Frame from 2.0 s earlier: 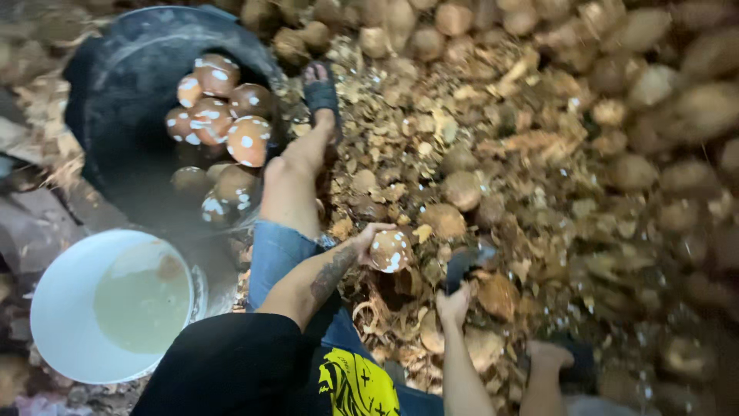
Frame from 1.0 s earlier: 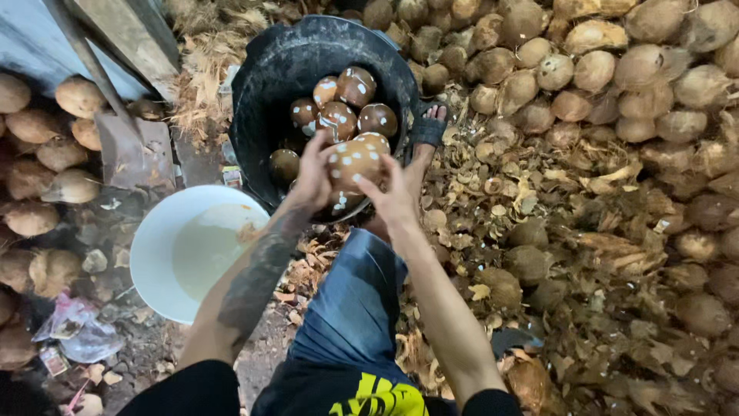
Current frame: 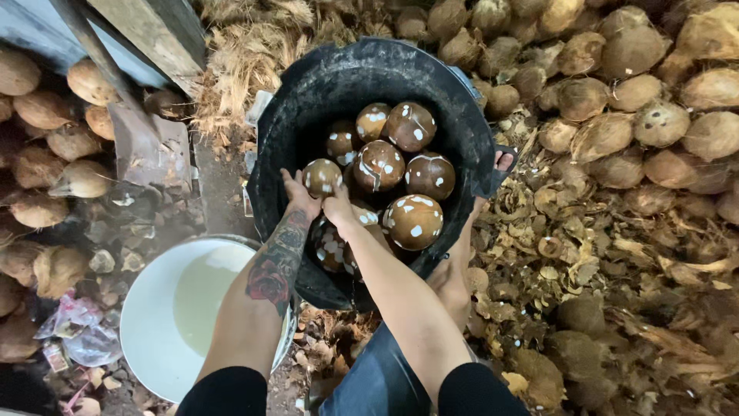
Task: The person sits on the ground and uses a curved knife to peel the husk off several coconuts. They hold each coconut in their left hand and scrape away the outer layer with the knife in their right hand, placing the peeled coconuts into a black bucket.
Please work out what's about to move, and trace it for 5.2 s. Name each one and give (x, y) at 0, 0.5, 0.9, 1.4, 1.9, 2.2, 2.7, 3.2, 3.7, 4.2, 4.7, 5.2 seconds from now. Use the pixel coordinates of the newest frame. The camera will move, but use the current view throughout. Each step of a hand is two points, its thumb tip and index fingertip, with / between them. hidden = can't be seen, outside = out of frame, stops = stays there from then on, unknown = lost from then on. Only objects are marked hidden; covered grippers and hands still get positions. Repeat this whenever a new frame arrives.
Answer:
brown fibrous coconut: (574, 352) (574, 352) (574, 352) (574, 352) (574, 352) (574, 352) (575, 352) (567, 365) outside outside outside outside
left hand: (275, 163)/(300, 166) (274, 155)/(301, 151) (301, 138)/(324, 144) (552, 206)/(537, 205) (578, 352)/(576, 351) (569, 372)/(563, 354) (592, 375)/(560, 317) (594, 362)/(574, 349) outside outside outside (533, 409)/(527, 406)
right hand: (327, 200)/(340, 183) (346, 204)/(351, 183) (372, 211)/(373, 190) (618, 360)/(621, 338) outside outside outside outside outside outside outside outside

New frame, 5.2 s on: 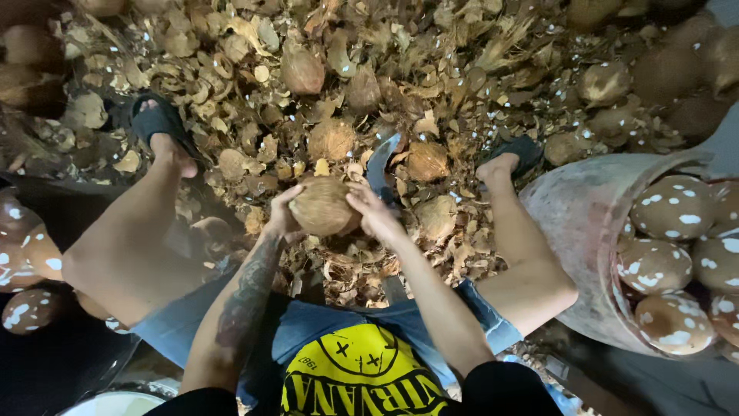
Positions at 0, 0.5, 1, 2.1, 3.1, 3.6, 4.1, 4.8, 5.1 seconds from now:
curved knife: (379, 171) (379, 171) (379, 171) (435, 241) (339, 244) (339, 234) (445, 302) (333, 242) (365, 259)
brown fibrous coconut: (323, 206) (316, 199) (326, 205) (296, 216) (303, 200) (295, 205) (300, 210) (299, 213) (303, 205)
left hand: (302, 185)/(320, 179) (293, 186)/(315, 182) (305, 186)/(326, 190) (273, 200)/(297, 200) (279, 187)/(298, 178) (275, 190)/(292, 182) (276, 191)/(294, 189) (274, 196)/(293, 191) (275, 189)/(295, 182)
right hand: (347, 200)/(349, 188) (416, 111)/(423, 103) (391, 167)/(394, 175) (369, 310)/(382, 303) (348, 301)/(352, 304) (345, 287)/(345, 278) (361, 301)/(367, 300) (345, 291)/(348, 292) (358, 307)/(358, 308)

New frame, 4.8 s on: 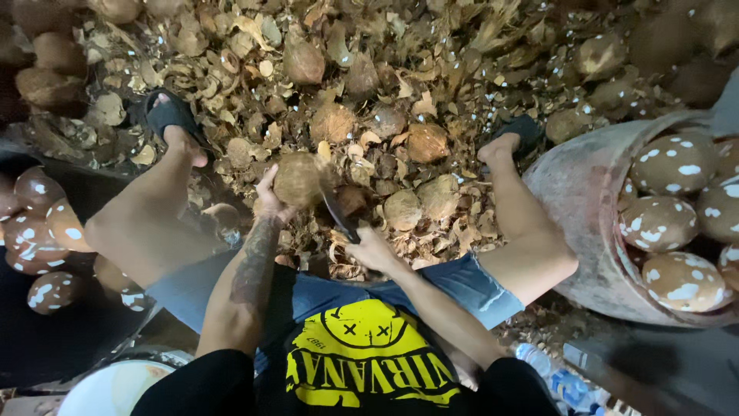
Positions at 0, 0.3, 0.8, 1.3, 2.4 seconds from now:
curved knife: (334, 208) (359, 210) (364, 211) (342, 208) (351, 208)
right hand: (347, 259)/(350, 260) (357, 262)/(356, 262) (366, 247)/(369, 248) (347, 261)/(342, 242) (351, 259)/(352, 263)

